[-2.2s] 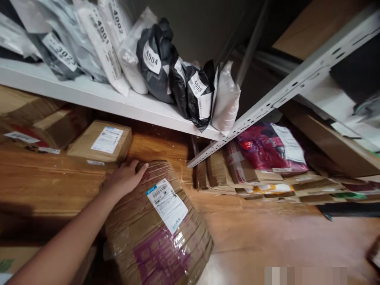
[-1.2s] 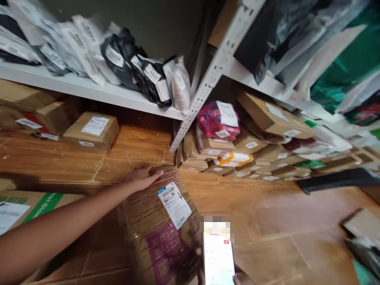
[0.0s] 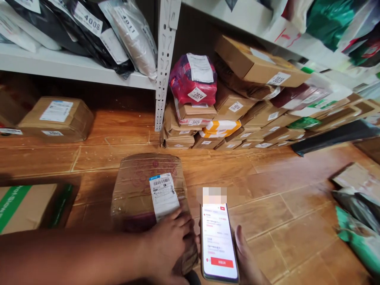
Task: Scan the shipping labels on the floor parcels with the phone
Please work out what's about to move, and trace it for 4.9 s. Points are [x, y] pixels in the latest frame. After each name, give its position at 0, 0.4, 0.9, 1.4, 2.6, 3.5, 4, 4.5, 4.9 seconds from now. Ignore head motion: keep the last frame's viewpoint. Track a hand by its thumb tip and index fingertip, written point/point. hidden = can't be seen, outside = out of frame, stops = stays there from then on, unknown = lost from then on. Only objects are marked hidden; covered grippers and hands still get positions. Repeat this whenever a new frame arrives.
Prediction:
taped cardboard box with purple print: [151, 206] [146, 198] stops
smartphone: [218, 240] [202, 220] [198, 218] [196, 223] [188, 223] stops
left hand: outside/[195, 240] [147, 255]/[161, 217] [148, 251]/[161, 213] [155, 253]/[162, 211] [152, 245]/[162, 212] [152, 246]/[164, 211] [152, 244]/[164, 211] [156, 243]/[165, 210] [155, 245]/[165, 211]
right hand: [235, 225]/[204, 228] [211, 226]/[203, 206] [197, 239]/[199, 206] [194, 239]/[197, 211] [186, 243]/[191, 211] stops

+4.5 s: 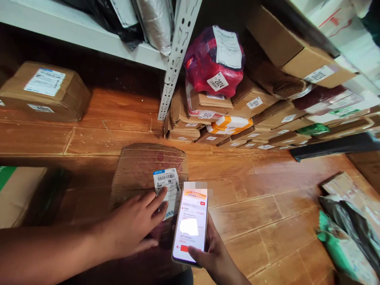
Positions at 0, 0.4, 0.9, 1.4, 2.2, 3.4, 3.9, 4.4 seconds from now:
right hand: [189, 249]/[191, 210] [189, 248]/[192, 211] [188, 249]/[192, 212] [188, 251]/[190, 211] [187, 248]/[191, 212] [192, 255]/[192, 211] [197, 247]/[193, 211] [208, 207]/[190, 204]

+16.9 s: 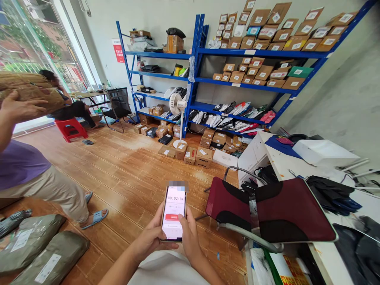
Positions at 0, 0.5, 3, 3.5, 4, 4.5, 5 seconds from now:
smartphone: [174, 212] [173, 211] hidden hidden [165, 212] [158, 219] [153, 221]
right hand: [178, 212]/[174, 206] [180, 208]/[175, 208] [172, 222]/[175, 201] [174, 226]/[176, 204] [169, 230]/[172, 207] [160, 234]/[165, 208] [152, 217]/[156, 212]

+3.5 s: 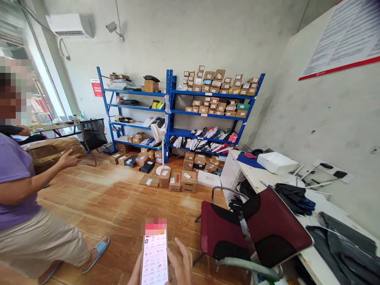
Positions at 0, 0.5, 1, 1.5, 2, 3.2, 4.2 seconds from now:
smartphone: hidden [154, 265] [145, 280] [140, 284] [129, 277] [101, 264] [87, 259]
right hand: [166, 283]/[167, 249] outside/[161, 254] outside/[155, 258] [138, 279]/[142, 268] [126, 269]/[130, 255] [103, 275]/[98, 257] [92, 185]/[85, 198]

